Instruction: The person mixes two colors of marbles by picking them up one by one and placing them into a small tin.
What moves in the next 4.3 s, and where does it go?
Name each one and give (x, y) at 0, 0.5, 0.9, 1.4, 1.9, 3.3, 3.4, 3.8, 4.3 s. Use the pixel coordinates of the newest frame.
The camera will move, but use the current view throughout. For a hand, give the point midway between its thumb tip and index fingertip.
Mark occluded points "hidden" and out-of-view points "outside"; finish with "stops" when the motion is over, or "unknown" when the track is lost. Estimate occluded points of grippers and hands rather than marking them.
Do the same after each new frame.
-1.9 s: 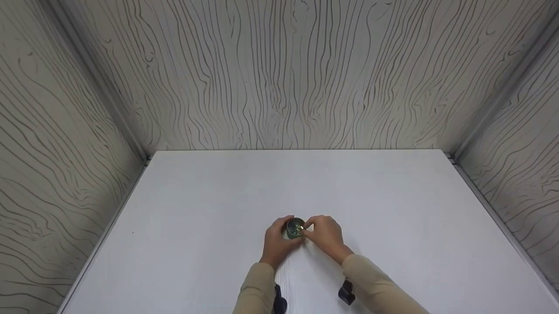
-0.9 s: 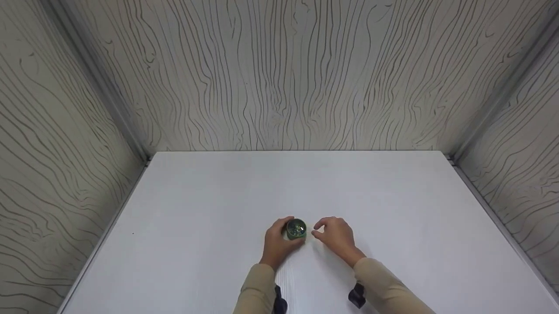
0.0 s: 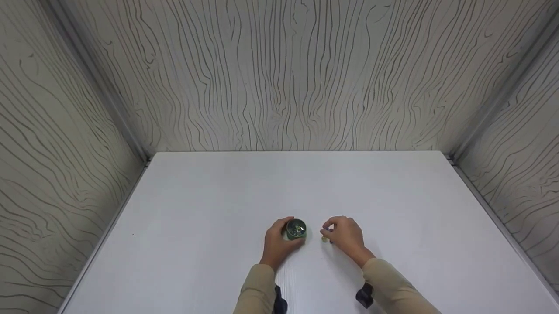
right hand: (329, 238) (335, 236) (340, 244) (339, 249) stops

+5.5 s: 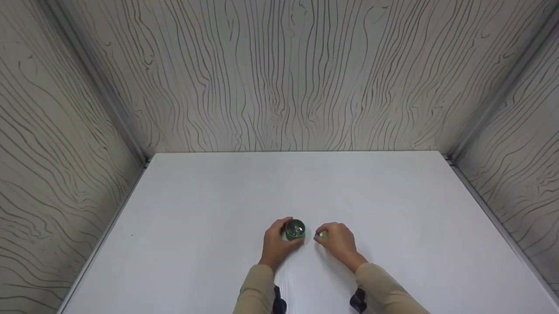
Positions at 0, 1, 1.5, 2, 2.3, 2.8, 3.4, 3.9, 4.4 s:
blue glass marble: (317, 235) (311, 230) (308, 227) (305, 226) (305, 226) (303, 225) (301, 226) hidden hidden
right hand: (322, 243) (316, 238) (313, 236) (309, 235) stops

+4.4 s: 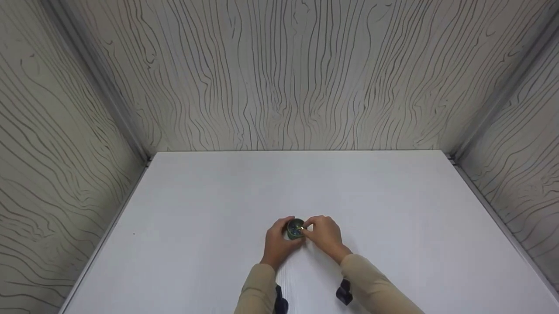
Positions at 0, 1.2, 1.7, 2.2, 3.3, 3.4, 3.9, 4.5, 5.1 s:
right hand: (309, 237) (323, 236) (328, 236) (337, 236) (343, 242) stops

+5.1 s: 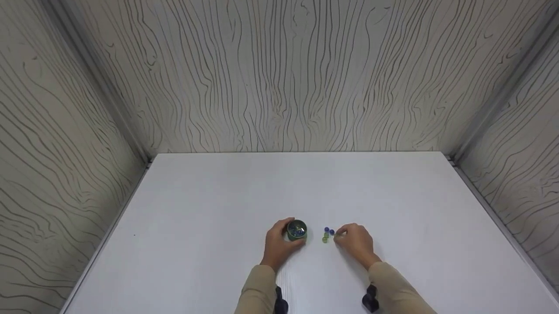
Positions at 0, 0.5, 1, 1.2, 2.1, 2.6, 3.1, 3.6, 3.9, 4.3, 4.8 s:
green glass marble: (337, 235) (337, 236) (337, 236) (336, 236) (330, 235) (326, 233) (321, 233) (318, 232) (316, 231) stops
right hand: (344, 244) (344, 245) (344, 244) (342, 244) (336, 243) (332, 241) (328, 241) (324, 240) (322, 239) stops

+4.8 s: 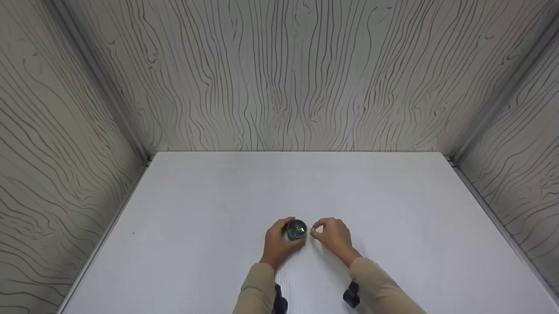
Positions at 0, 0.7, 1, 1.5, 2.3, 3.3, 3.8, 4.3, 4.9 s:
right hand: (319, 238) (314, 237) (312, 237) (311, 236) (314, 238) (331, 236) (340, 239) stops

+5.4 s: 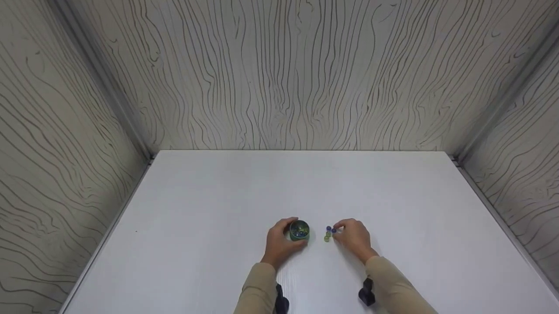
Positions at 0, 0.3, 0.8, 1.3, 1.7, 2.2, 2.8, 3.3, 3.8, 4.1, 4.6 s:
blue glass marble: (335, 230) (335, 230) (334, 231) (334, 231) (335, 232) (335, 232) (334, 232) (331, 232) (328, 231) (326, 231) (323, 231)
right hand: (341, 240) (341, 240) (342, 241) (342, 242) (343, 243) (342, 242) (340, 242) (337, 241) (334, 241) (332, 240) (329, 240)

